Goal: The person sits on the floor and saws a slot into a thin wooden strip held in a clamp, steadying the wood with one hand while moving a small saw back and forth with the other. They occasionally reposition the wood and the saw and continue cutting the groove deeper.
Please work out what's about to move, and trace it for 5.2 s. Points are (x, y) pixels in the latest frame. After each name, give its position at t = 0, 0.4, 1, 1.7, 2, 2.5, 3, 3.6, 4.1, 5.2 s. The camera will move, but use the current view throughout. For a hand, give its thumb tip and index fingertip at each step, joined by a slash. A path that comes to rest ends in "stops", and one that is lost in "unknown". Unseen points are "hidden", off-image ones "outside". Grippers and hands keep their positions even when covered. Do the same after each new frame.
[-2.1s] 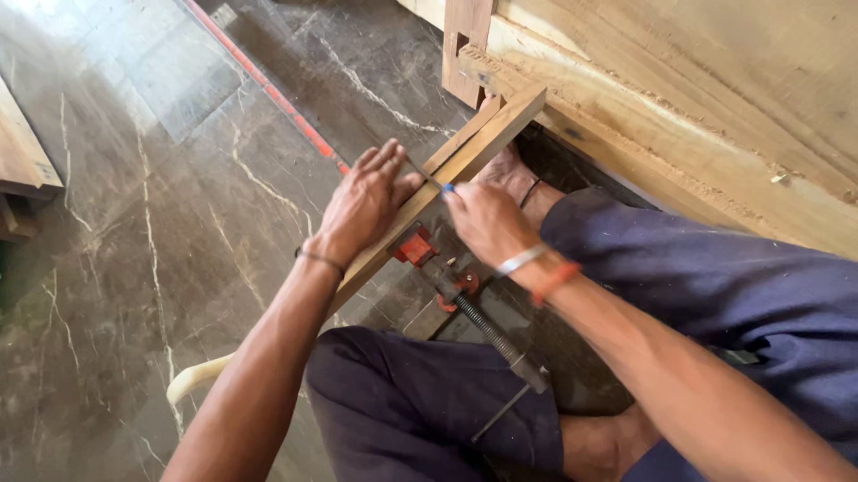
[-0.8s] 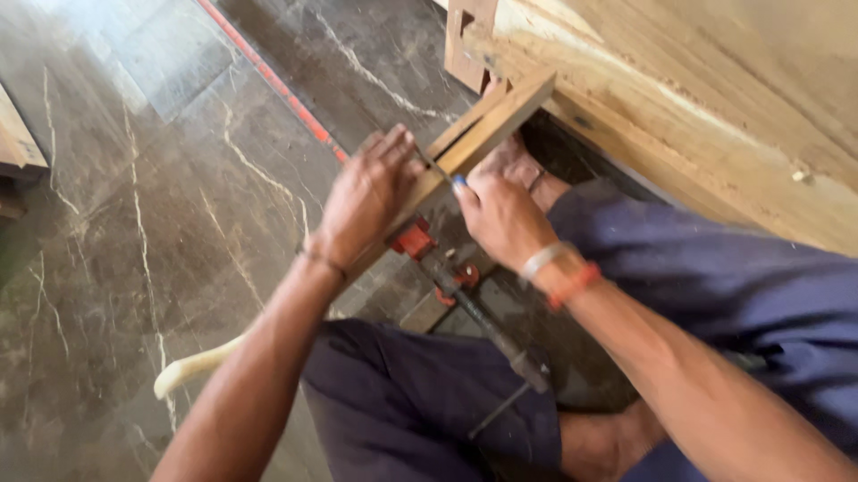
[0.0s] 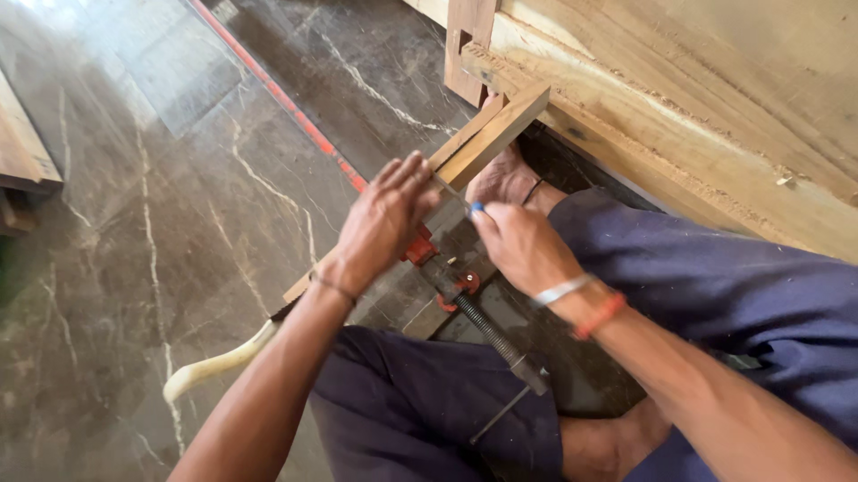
small blue-handled file: (465, 202) (436, 171) (463, 194) (449, 183) (469, 200) (470, 200) (453, 162) (465, 192) (467, 194) (473, 201)
left hand: (434, 199)/(426, 169) (410, 159)/(402, 137) (432, 186)/(426, 152) (425, 177)/(416, 151) (440, 193)/(431, 163) (441, 194)/(432, 167) (416, 154)/(411, 122) (428, 185)/(431, 166) (438, 192)/(430, 160) (447, 201)/(427, 163)
right hand: (475, 213)/(491, 230) (440, 173)/(456, 192) (473, 203)/(489, 224) (457, 191)/(471, 209) (480, 211)/(496, 230) (481, 211)/(495, 228) (465, 174)/(475, 204) (474, 201)/(488, 221) (476, 204)/(488, 223) (487, 213)/(500, 231)

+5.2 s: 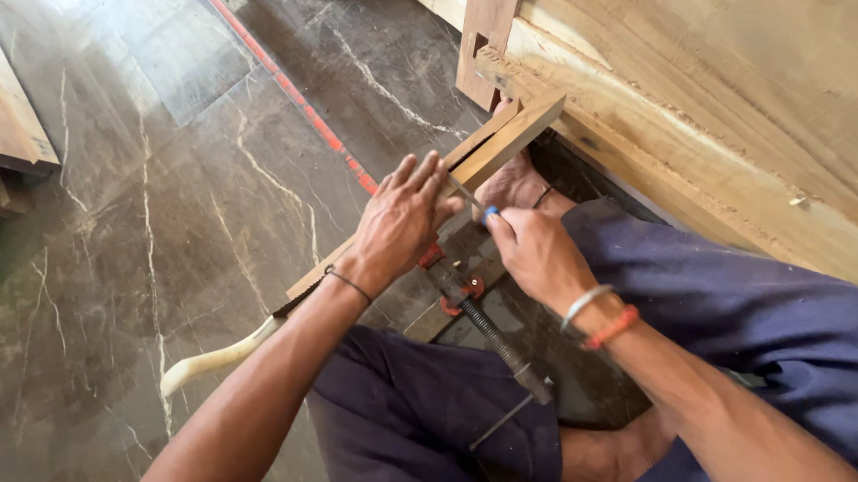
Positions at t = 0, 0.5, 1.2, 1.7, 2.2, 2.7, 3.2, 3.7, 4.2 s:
small blue-handled file: (480, 205) (463, 169) (456, 183) (447, 174) (445, 169) (460, 179) (461, 181) (446, 168) (459, 177)
left hand: (454, 204)/(436, 165) (428, 165)/(421, 129) (431, 178)/(416, 144) (425, 173)/(412, 141) (427, 170)/(413, 135) (437, 176)/(422, 137) (443, 180)/(427, 143) (429, 169)/(413, 133) (438, 175)/(423, 139)
right hand: (494, 218)/(505, 237) (475, 182)/(488, 204) (462, 190)/(476, 211) (452, 180)/(464, 198) (450, 175)/(463, 193) (465, 184)/(482, 208) (467, 188)/(482, 209) (451, 174)/(465, 194) (465, 182)/(477, 202)

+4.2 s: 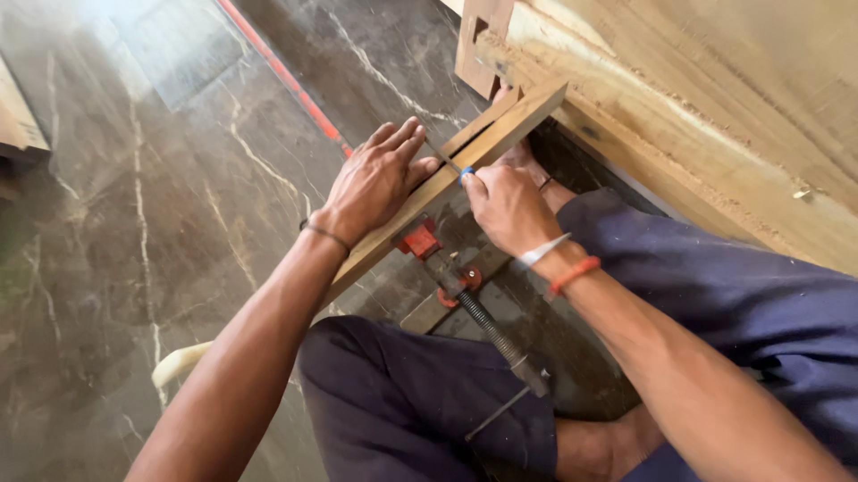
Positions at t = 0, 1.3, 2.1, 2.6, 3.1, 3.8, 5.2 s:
left hand: (436, 164)/(421, 128) (429, 156)/(419, 113) (434, 181)/(426, 161) (426, 190)/(422, 170) (428, 161)/(419, 126) (420, 155)/(409, 124) (424, 146)/(416, 122)
right hand: (464, 172)/(476, 192) (476, 166)/(488, 202) (468, 185)/(482, 209) (471, 185)/(482, 207) (464, 176)/(479, 197) (450, 165)/(465, 187) (447, 158)/(463, 181)

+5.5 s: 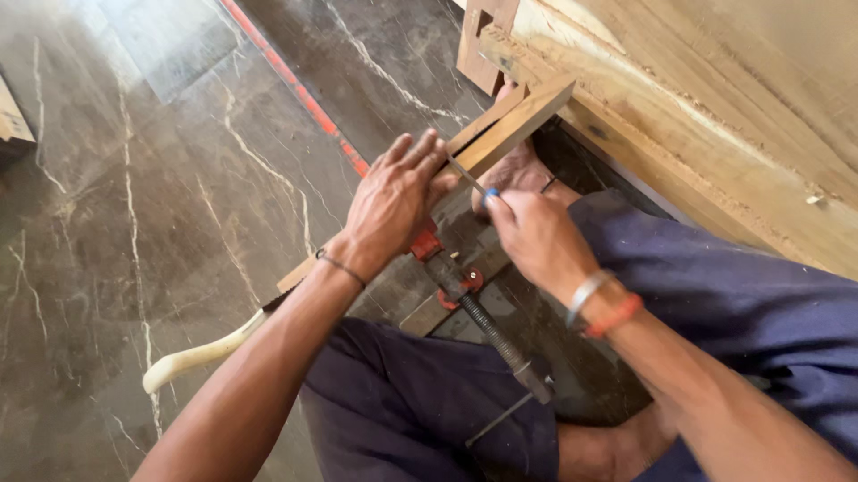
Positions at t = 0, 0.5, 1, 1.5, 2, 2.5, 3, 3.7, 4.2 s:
small blue-handled file: (480, 187) (476, 189) (476, 187) (461, 161) (481, 187) (467, 178) (472, 180) (454, 162) (446, 155)
left hand: (449, 183)/(437, 147) (449, 189)/(436, 155) (455, 186)/(437, 146) (436, 159)/(423, 122) (455, 181)/(445, 142) (442, 177)/(436, 142) (444, 178)/(441, 148) (434, 151)/(423, 120) (428, 148)/(417, 118)
right hand: (495, 201)/(507, 223) (490, 200)/(498, 217) (491, 197)/(502, 217) (473, 173)/(484, 197) (493, 200)/(496, 212) (476, 189)/(482, 208) (483, 191)/(492, 210) (457, 166)/(470, 188) (450, 158)/(464, 179)

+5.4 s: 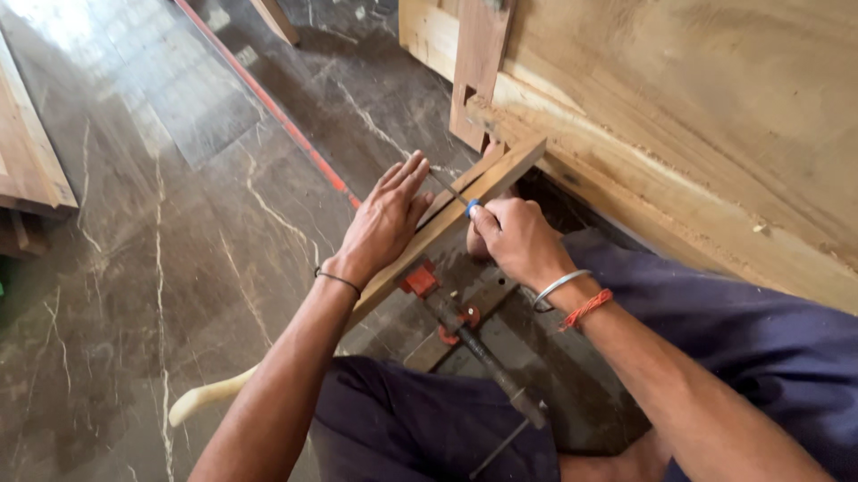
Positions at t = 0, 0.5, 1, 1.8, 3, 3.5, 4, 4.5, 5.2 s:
small blue-handled file: (464, 199) (463, 222) (457, 215) (460, 219) (457, 216) (459, 218) (443, 206) (444, 205) (476, 227)
left hand: (426, 200)/(421, 164) (439, 226)/(435, 196) (436, 209)/(427, 183) (436, 230)/(433, 207) (435, 213)/(423, 181) (426, 209)/(423, 186) (421, 197)/(415, 175) (424, 192)/(418, 171) (446, 224)/(439, 193)
right hand: (474, 211)/(486, 232) (476, 233)/(484, 250) (465, 222)/(476, 236) (470, 228)/(480, 242) (463, 224)/(477, 242) (463, 226)/(475, 246) (449, 209)/(461, 227) (446, 206)/(460, 223) (488, 238)/(502, 256)

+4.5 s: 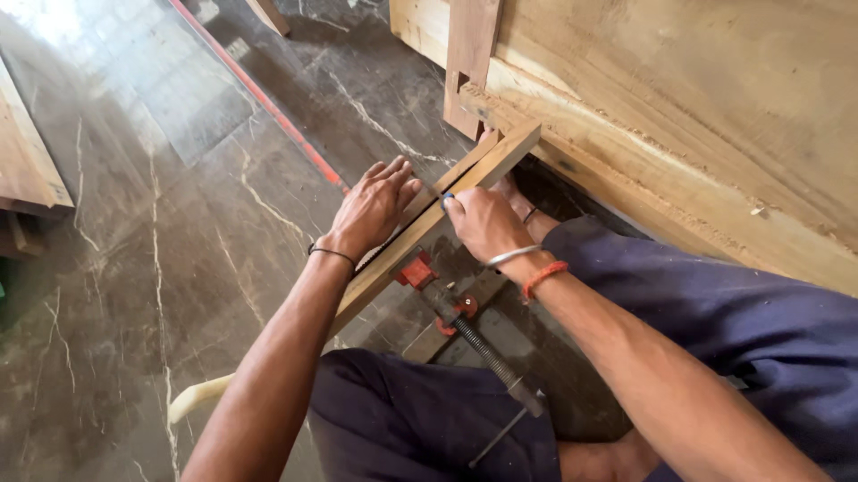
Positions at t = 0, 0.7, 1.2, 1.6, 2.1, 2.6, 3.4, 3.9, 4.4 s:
small blue-handled file: (440, 195) (472, 217) (474, 218) (462, 210) (465, 211) (472, 219) (451, 202) (452, 199) (443, 193)
left hand: (419, 182)/(413, 161) (442, 215)/(435, 183) (440, 222)/(437, 199) (435, 202)/(426, 176) (437, 209)/(428, 180) (453, 223)/(438, 186) (426, 196)/(416, 163) (431, 207)/(424, 188) (432, 199)/(423, 181)
right hand: (442, 196)/(456, 213) (485, 227)/(499, 245) (486, 228)/(496, 242) (468, 215)/(477, 234) (473, 219)/(479, 236) (484, 230)/(497, 246) (460, 208)/(470, 231) (459, 205)/(471, 222) (451, 199)/(465, 218)

